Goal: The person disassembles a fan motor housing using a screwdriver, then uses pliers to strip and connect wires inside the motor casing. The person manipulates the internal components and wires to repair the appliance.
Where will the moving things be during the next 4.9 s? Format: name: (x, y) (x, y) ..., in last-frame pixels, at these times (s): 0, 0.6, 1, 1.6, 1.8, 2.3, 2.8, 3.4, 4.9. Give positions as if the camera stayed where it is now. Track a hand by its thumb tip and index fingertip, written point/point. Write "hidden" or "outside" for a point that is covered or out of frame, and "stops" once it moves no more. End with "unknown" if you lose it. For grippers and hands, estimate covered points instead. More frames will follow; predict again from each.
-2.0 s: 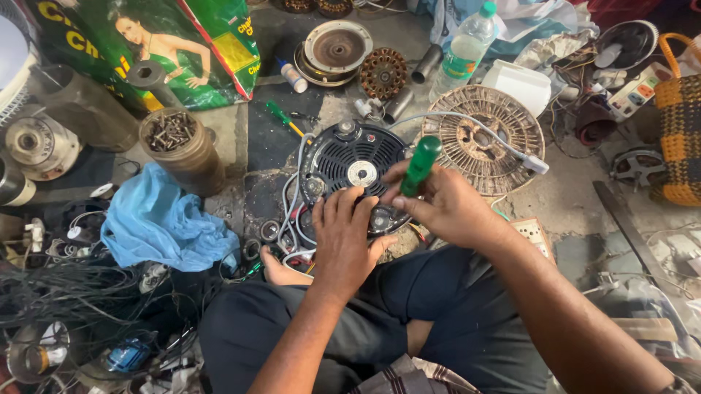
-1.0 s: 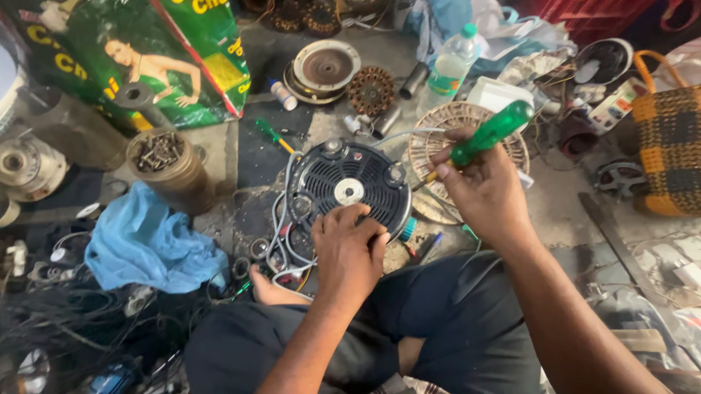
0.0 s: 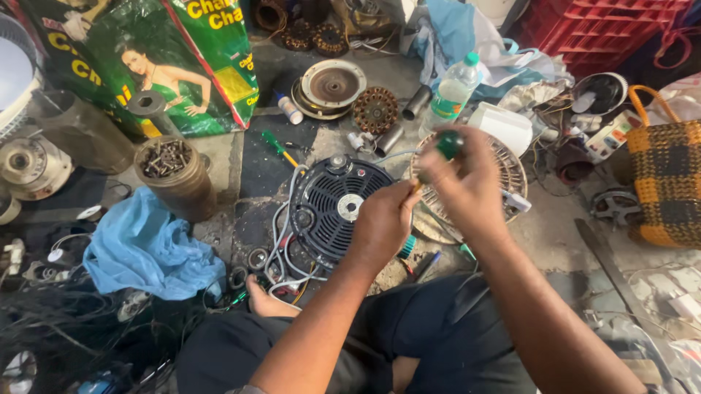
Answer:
green-handled screwdriver: (434, 162) (417, 179) (425, 171) (424, 179) (419, 163) (422, 158) (431, 160) (457, 150) (308, 113)
left hand: (417, 194)/(417, 184) (415, 196)/(413, 186) (421, 197)/(415, 191) (429, 197)/(421, 188) (415, 196)/(411, 183) (413, 223)/(387, 180) (407, 224)/(391, 204) (403, 206)/(405, 200) (324, 187)/(308, 147)
right hand: (426, 158)/(438, 136) (451, 104)/(422, 136) (450, 110)/(408, 154) (419, 127)/(413, 139) (396, 171)/(416, 158) (403, 183)/(414, 156) (411, 183)/(418, 163) (438, 170)/(447, 131) (314, 58)/(309, 103)

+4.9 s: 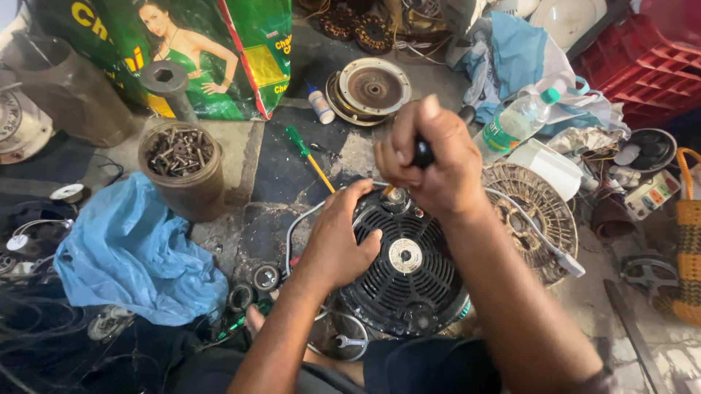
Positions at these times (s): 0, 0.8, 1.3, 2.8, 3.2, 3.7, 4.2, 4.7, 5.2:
green-handled screwdriver: (411, 166) (410, 177) (410, 170) (396, 213) (417, 201) (474, 233) (525, 219) (554, 185) (461, 170)
black round vented cover: (404, 257) (408, 268) (408, 268) (408, 268) (405, 268) (415, 262) (429, 272) stops
grey power cord with plug: (307, 214) (307, 214) (307, 214) (342, 207) (356, 203) stops
left hand: (380, 234)/(369, 183) (401, 187)/(409, 181) (416, 194)/(405, 182) (318, 220)/(323, 205) (363, 293)/(353, 209) (401, 334)/(337, 242) (398, 290)/(355, 239) (378, 276)/(352, 244) (381, 287)/(354, 250)
right hand: (441, 101)/(412, 152) (401, 169)/(385, 152) (389, 112)/(388, 118) (370, 240)/(372, 207) (391, 231)/(393, 199) (459, 256)/(477, 251) (516, 242)/(514, 247) (533, 189)/(647, 129) (443, 185)/(497, 127)

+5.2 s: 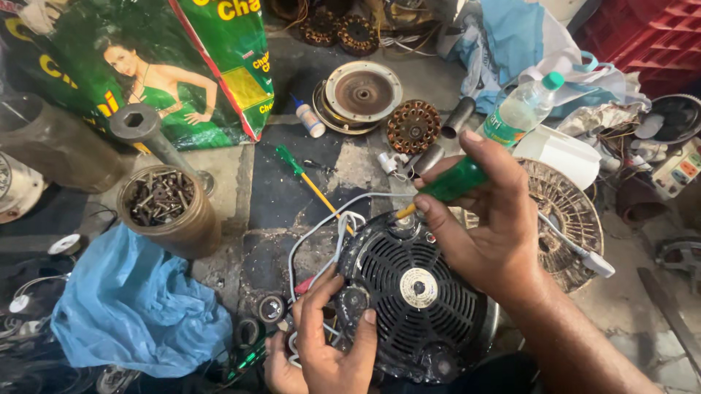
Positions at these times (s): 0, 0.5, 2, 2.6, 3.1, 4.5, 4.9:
green-handled screwdriver: (438, 190) (436, 203) (415, 183) (459, 176) (426, 190) (420, 192) (430, 193)
left hand: (371, 316)/(338, 280) (370, 314)/(340, 281) (389, 301)/(337, 255) (355, 272)/(341, 232) (356, 272)/(343, 230) (366, 273)/(347, 231) (371, 270)/(352, 229)
right hand: (422, 205)/(471, 141) (434, 211)/(453, 161) (407, 193)/(404, 146) (485, 183)/(496, 128) (422, 210)/(425, 147) (430, 208)/(411, 180) (424, 214)/(416, 178)

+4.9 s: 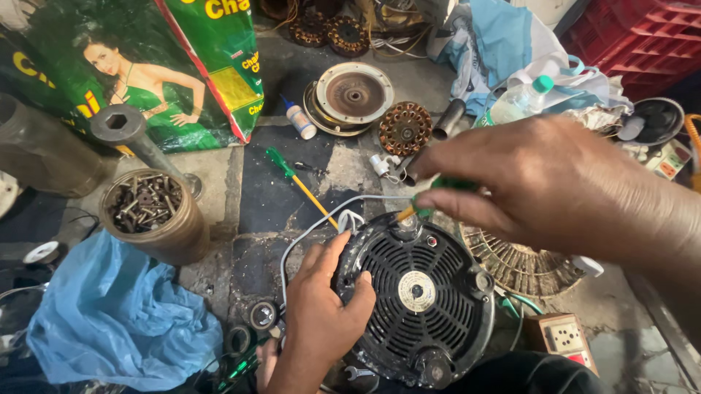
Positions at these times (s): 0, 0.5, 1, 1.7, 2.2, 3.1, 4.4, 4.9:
green-handled screwdriver: (429, 199) (520, 186) (671, 312) (596, 310) (579, 318) (599, 237) (524, 254) (524, 254)
black round vented cover: (415, 295) (419, 287) (407, 283) (405, 289) (402, 285) (309, 194) (306, 223) (272, 233)
dark teal motor housing: hidden hidden hidden hidden hidden (393, 267) (404, 279) (379, 269)
left hand: (364, 277)/(344, 233) (383, 279)/(356, 227) (359, 270)/(342, 232) (356, 278)/(337, 239) (352, 274)/(334, 235) (255, 217)/(268, 212) (267, 242)/(284, 219) (242, 241)/(263, 227)
right hand: (424, 222)/(414, 183) (564, 178)/(581, 120) outside (610, 300)/(659, 281) (586, 319)/(568, 270) (633, 235)/(630, 236) (447, 303)/(445, 285) (416, 299)/(417, 283)

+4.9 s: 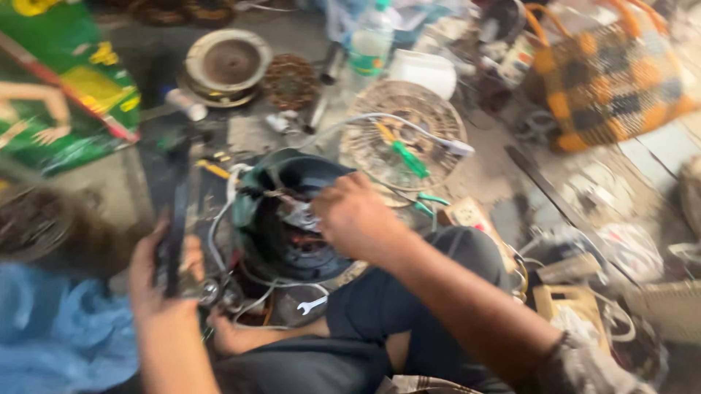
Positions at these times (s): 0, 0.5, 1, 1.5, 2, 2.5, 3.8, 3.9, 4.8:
black round vented cover: (181, 213) (179, 229) (196, 237) (222, 265) (238, 333) (218, 331) (315, 239) (310, 241) (320, 251)
left hand: (152, 229)/(168, 210) (161, 241)/(184, 228) (175, 246)/(194, 231) (189, 260)/(206, 222) (190, 339)/(199, 294) (179, 337)/(182, 304) (252, 242)/(236, 220) (251, 244)/(229, 224) (273, 252)/(258, 246)
right hand: (324, 226)/(321, 212) (345, 184)/(346, 173) (330, 236)/(337, 227) (289, 183)/(293, 177) (298, 197)/(292, 179) (288, 200)/(287, 191) (302, 136)/(303, 135) (294, 136)/(295, 137) (298, 173)/(301, 175)

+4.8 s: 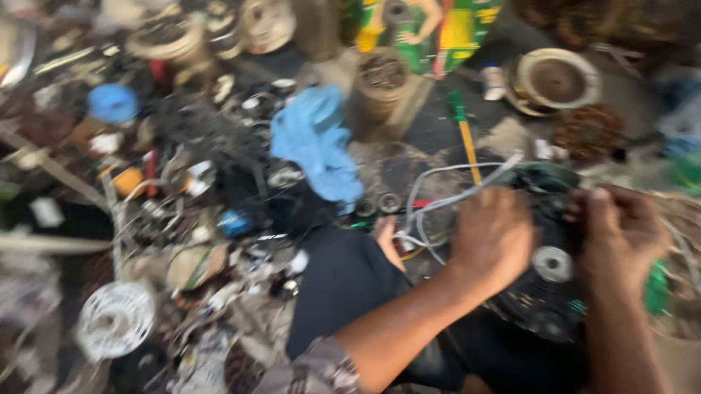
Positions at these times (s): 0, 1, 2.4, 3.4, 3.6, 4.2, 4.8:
black round vented cover: (551, 263) hidden outside (699, 274) (699, 274) (690, 278) (680, 279)
left hand: (527, 226)/(520, 212) (578, 228)/(567, 214) (599, 196)/(601, 187) (619, 219)/(615, 213) (618, 225)/(613, 221) (633, 210)/(630, 204) (625, 214)/(635, 194)
right hand: (600, 196)/(597, 200) (497, 193)/(518, 180) outside/(667, 277) outside/(650, 267) outside/(652, 266) outside/(650, 267) outside/(653, 276)

